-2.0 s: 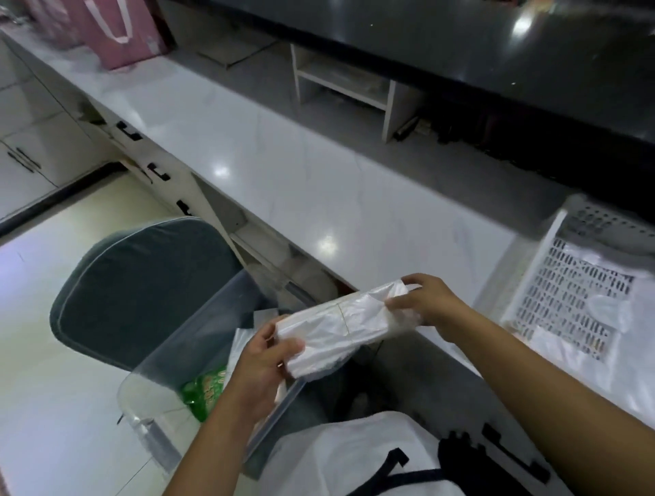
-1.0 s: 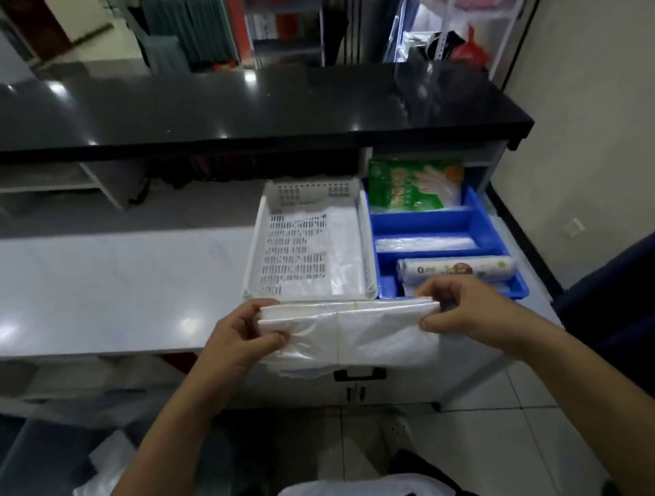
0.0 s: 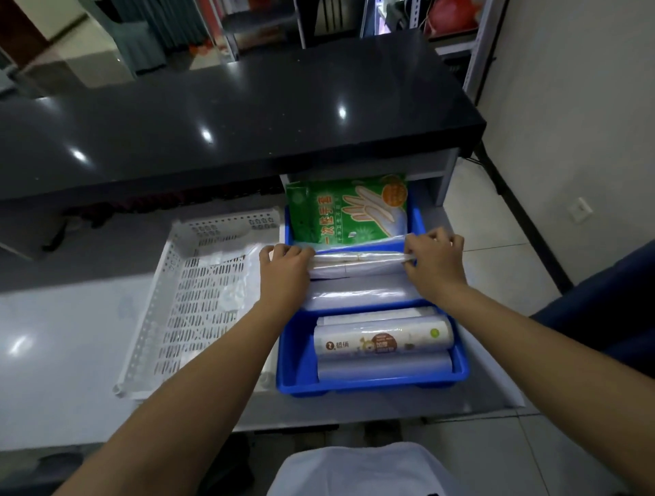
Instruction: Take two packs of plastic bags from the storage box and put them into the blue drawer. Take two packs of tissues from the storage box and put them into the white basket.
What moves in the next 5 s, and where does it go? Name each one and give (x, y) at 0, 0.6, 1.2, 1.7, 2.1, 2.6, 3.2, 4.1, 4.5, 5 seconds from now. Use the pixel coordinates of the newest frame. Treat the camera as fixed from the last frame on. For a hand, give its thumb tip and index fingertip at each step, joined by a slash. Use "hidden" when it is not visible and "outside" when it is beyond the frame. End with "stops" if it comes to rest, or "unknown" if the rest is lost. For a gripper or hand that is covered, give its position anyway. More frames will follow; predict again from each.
left hand: (297, 270)/(309, 253) (305, 263)/(313, 243) (305, 284)/(287, 248) outside outside outside outside outside outside outside
right hand: (411, 261)/(411, 258) (408, 245)/(395, 230) (351, 285)/(347, 253) outside outside outside outside outside outside outside

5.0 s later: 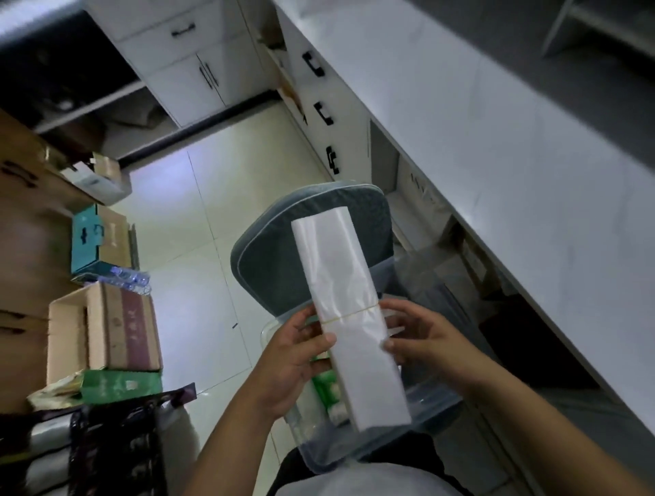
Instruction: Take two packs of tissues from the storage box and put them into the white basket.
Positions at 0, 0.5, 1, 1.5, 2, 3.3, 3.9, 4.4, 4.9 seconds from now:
long white rubber-banded pack: (350, 317) (343, 371) outside outside outside outside outside stops
left hand: (337, 336)/(335, 307) (284, 416)/(295, 355) outside unknown
right hand: (382, 343)/(373, 305) (354, 411)/(366, 350) outside unknown

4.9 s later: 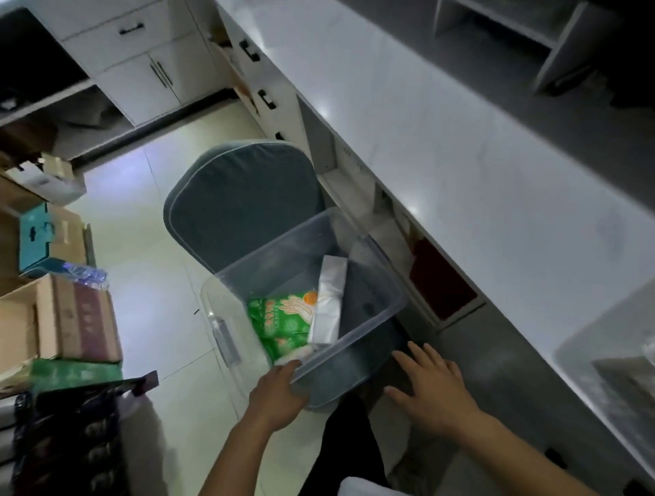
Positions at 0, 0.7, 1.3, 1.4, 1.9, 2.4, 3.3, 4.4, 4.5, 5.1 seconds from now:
long white rubber-banded pack: (329, 301) (329, 295) (325, 293) (321, 292) (324, 241) outside outside outside outside outside
left hand: (311, 394)/(304, 365) (330, 312)/(314, 307) (318, 304)/(318, 303) (314, 305)/(315, 298) (318, 266)/(319, 252) (645, 300)/(646, 264) outside outside outside (490, 346)/(478, 293)
right hand: (385, 385)/(394, 346) (359, 349)/(364, 318) (352, 342)/(358, 323) (354, 331)/(358, 317) (360, 246)/(373, 223) outside outside outside outside (536, 393)/(544, 336)

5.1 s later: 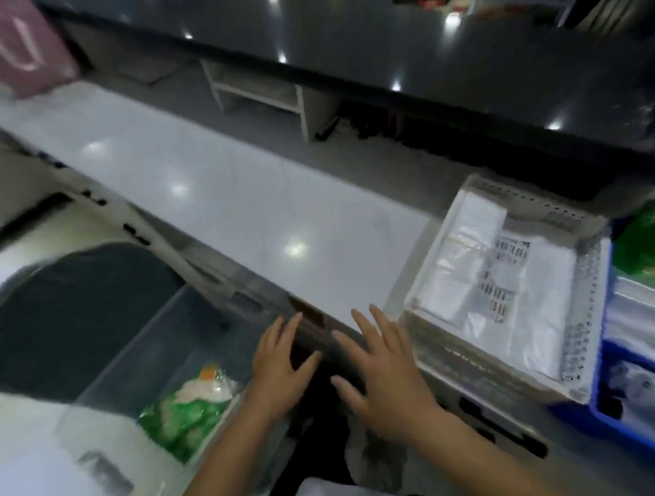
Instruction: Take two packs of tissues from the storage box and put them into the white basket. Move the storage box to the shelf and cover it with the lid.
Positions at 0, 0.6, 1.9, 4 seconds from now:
clear plastic storage box: (174, 399) (174, 399) (143, 450) outside
left hand: (318, 351)/(298, 312) outside outside outside
right hand: (332, 375)/(333, 328) (242, 468)/(236, 428) (188, 356)/(206, 340) unknown

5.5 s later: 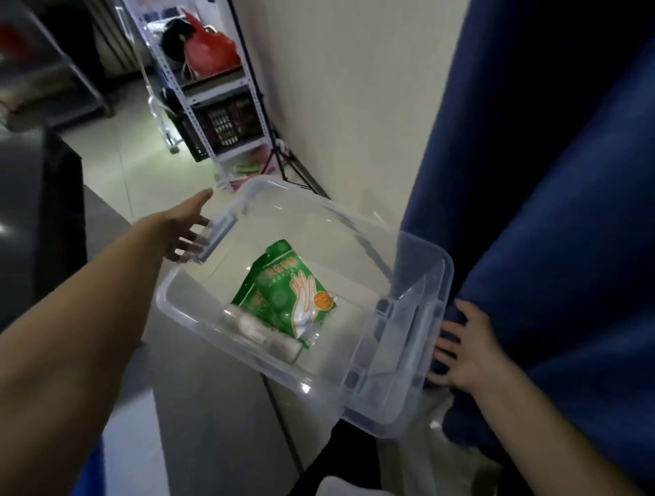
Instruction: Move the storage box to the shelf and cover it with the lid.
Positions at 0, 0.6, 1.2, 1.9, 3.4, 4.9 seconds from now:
clear plastic storage box: (307, 302) (245, 152) (148, 120) (66, 92) (81, 50) (153, 147)
left hand: (213, 189)/(219, 230) (137, 94)/(156, 134) (39, 114)/(70, 143) outside/(1, 112) (83, 40)/(83, 50) (175, 109)/(180, 107)
right hand: (448, 301)/(426, 320) (319, 96)/(313, 121) (178, 63)/(186, 83) (98, 54)/(105, 68) (100, 49)/(98, 58) (157, 153)/(162, 159)

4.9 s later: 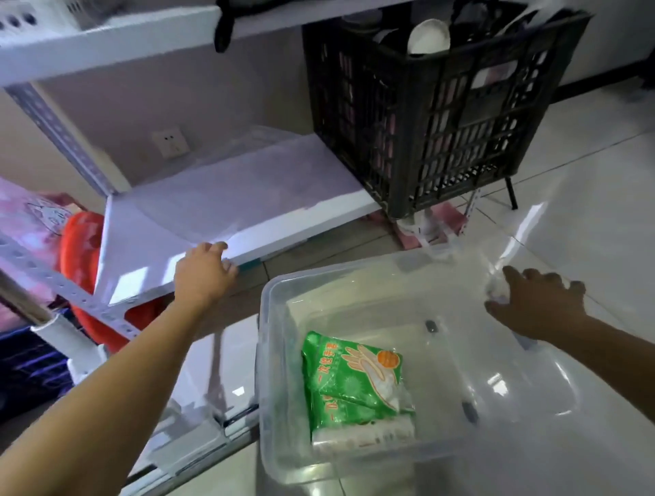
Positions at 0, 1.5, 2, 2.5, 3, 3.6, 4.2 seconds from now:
clear plastic box lid: (225, 194) (305, 247) (404, 343) (407, 350) (399, 352) (399, 353) (399, 358)
left hand: (237, 262)/(225, 253) outside (271, 251)/(251, 230) (353, 331)/(338, 297) (322, 338)/(308, 302) (264, 366)/(251, 365) (274, 352)/(255, 307)
right hand: (484, 299)/(507, 280) (492, 225)/(541, 178) (510, 273)/(513, 245) (424, 340)/(430, 301) (366, 351)/(368, 306) (330, 371)/(329, 326) (328, 366)/(328, 324)

